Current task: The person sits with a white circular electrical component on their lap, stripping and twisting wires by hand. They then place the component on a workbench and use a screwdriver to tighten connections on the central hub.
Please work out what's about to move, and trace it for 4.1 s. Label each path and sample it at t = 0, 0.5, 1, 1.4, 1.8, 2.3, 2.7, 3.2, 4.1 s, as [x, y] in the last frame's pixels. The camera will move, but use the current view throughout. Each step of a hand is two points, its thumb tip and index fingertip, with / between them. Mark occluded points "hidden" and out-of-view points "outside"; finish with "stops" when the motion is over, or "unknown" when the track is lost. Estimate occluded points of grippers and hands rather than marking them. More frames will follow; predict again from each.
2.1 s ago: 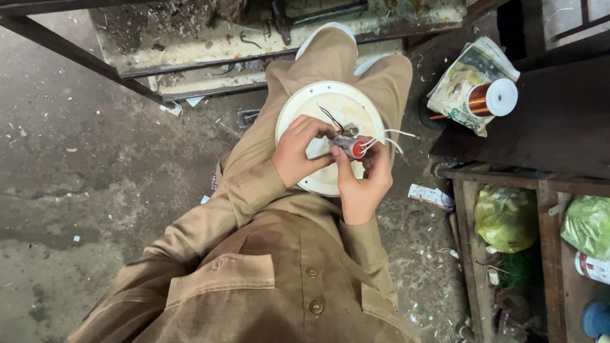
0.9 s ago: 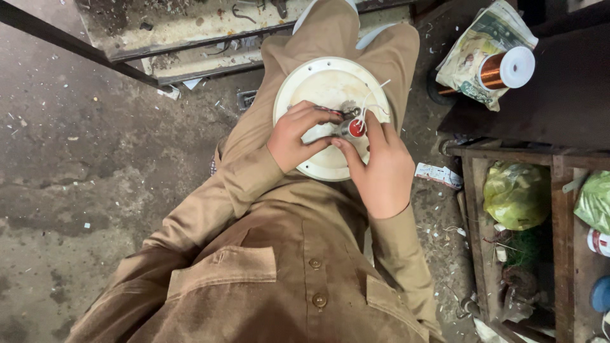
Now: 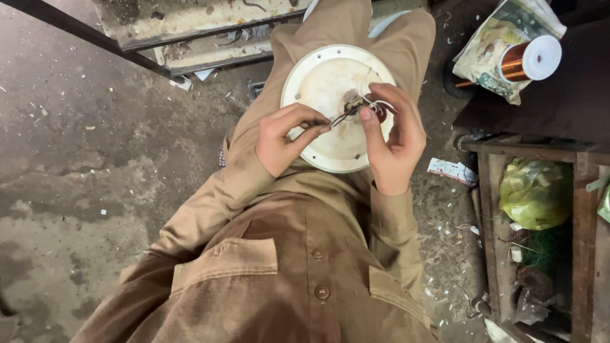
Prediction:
red-topped capacitor with white leads: [377, 112] [376, 117] [358, 123] [355, 126] [361, 128] [365, 124] [368, 118] [374, 114] [377, 113]
left hand: [324, 131]/[323, 119] [318, 132]/[322, 126] [310, 124]/[316, 122] [308, 119]/[314, 116] [309, 119]/[313, 114] [305, 115]/[312, 113] [324, 137]/[328, 116] [322, 147]/[328, 126] [299, 127]/[294, 110]
right hand: [364, 110]/[375, 90] [359, 107]/[371, 82] [389, 123]/[399, 93] [366, 115]/[372, 104] [341, 130]/[343, 111] [331, 131]/[338, 127] [337, 138]/[344, 134] [343, 149]/[349, 140] [348, 141]/[354, 135]

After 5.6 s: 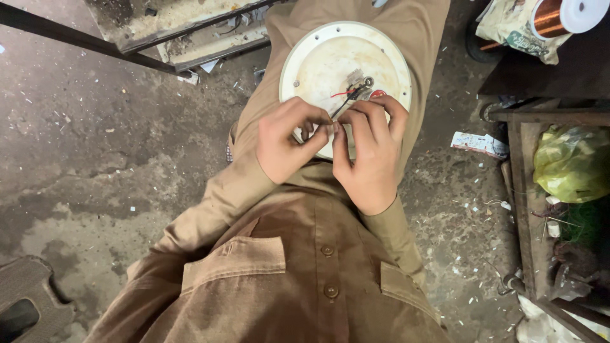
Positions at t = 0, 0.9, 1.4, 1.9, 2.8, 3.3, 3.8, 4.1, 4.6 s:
left hand: [322, 131]/[321, 121] [326, 124]/[328, 130] [319, 134]/[322, 118] [314, 131]/[314, 112] [326, 124]/[333, 129] [314, 113]/[319, 92] [314, 111]/[309, 101] [309, 106]/[304, 100] [321, 138]/[329, 127]
right hand: [341, 129]/[343, 119] [340, 130]/[342, 124] [342, 129]/[346, 122] [342, 131]/[349, 123] [348, 133]/[354, 124] [374, 149]/[369, 138] [356, 153]/[355, 140] [350, 148]/[350, 137] [341, 130]/[347, 127]

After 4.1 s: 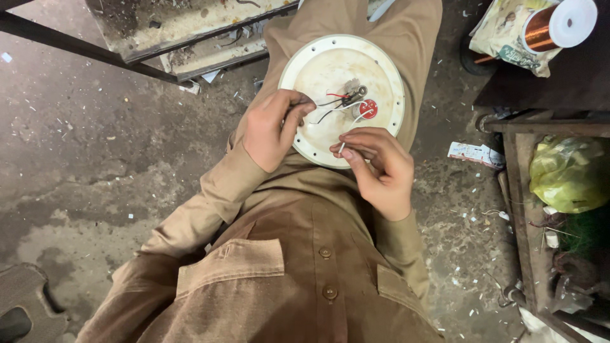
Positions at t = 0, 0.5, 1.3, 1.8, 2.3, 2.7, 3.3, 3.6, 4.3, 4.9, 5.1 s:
red-topped capacitor with white leads: [366, 110] [369, 98] [366, 101] [366, 103] [374, 101] [373, 97] [373, 101] [373, 103] [374, 105] [374, 111] [376, 115]
left hand: [307, 108]/[302, 102] [319, 140]/[328, 129] [322, 143]/[318, 131] [317, 134]/[319, 120] [311, 140]/[315, 123] [324, 130]/[326, 133] [329, 139]/[330, 133] [315, 153]/[318, 129] [309, 118]/[322, 133] [309, 128]/[308, 111] [312, 130]/[316, 121]
right hand: [348, 149]/[348, 138] [339, 132]/[345, 129] [335, 135]/[343, 144] [334, 135]/[335, 129] [339, 133]/[352, 131] [338, 132]/[350, 136] [338, 134]/[350, 138] [338, 135]/[353, 140] [429, 148]/[442, 140] [364, 169]/[374, 157] [357, 172]/[368, 158]

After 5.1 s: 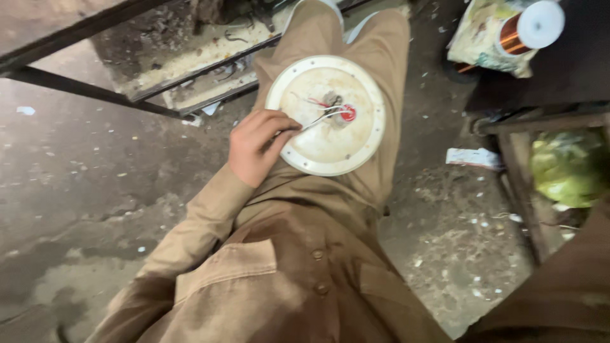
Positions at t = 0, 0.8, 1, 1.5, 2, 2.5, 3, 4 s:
red-topped capacitor with white leads: [347, 113] [347, 119] [344, 120] [349, 119] [341, 123] [347, 122] [354, 95] [354, 95]
left hand: [291, 135]/[293, 126] [299, 143]/[293, 142] [294, 132]/[296, 138] [298, 141]/[285, 125] [302, 136]/[306, 153] [302, 111]/[298, 98] [295, 94]/[301, 80] [318, 119]/[316, 101]
right hand: [338, 171]/[347, 157] [335, 170]/[343, 149] [349, 168]/[356, 143] [311, 148]/[310, 126] [318, 146]/[315, 135] [323, 143]/[321, 138] [343, 149]/[337, 139] [332, 136]/[333, 128]

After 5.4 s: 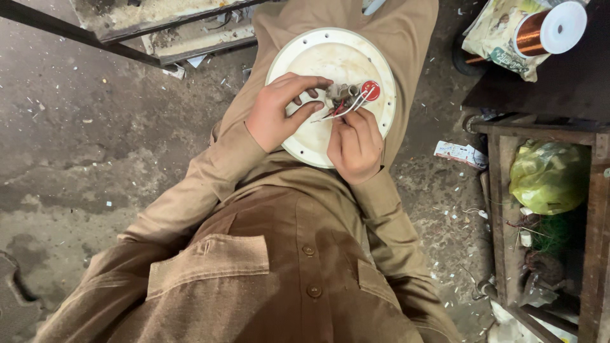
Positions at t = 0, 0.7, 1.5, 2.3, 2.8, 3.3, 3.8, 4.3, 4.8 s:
left hand: [320, 109]/[327, 80] [317, 129]/[323, 117] [326, 125]/[328, 114] [333, 137]/[332, 112] [317, 102]/[314, 101] [322, 102]/[329, 78] [330, 112]/[338, 86] [329, 111]/[336, 85] [343, 133]/[340, 118]
right hand: [340, 119]/[342, 123] [343, 122]/[342, 122] [343, 123]/[344, 124] [344, 130]/[345, 125] [343, 121]/[343, 120] [344, 120]/[346, 119] [352, 132]/[360, 133] [370, 134]/[394, 125] [382, 132]/[393, 123]

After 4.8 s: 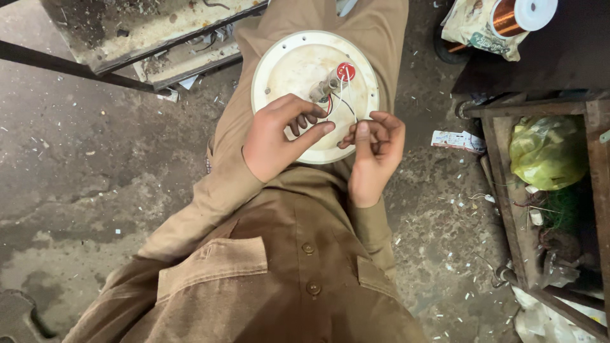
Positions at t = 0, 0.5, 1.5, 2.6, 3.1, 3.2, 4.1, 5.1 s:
white round fan motor housing: [315, 97] [315, 97] [315, 97] [315, 97] [315, 97] [315, 97] [338, 108] outside
red-topped capacitor with white leads: [344, 74] [344, 74] [344, 74] [326, 77] [332, 87] [338, 90] [371, 88] outside
left hand: [322, 131]/[317, 117] [337, 133]/[348, 113] [311, 138]/[310, 119] [322, 130]/[316, 117] [321, 139]/[317, 130] [320, 140]/[312, 130] [291, 103]/[276, 90] outside
right hand: [363, 125]/[373, 115] [363, 131]/[373, 120] [362, 141]/[389, 127] [348, 99]/[359, 84] [344, 105]/[364, 75] [346, 97]/[361, 61] [391, 45]/[359, 65] unknown

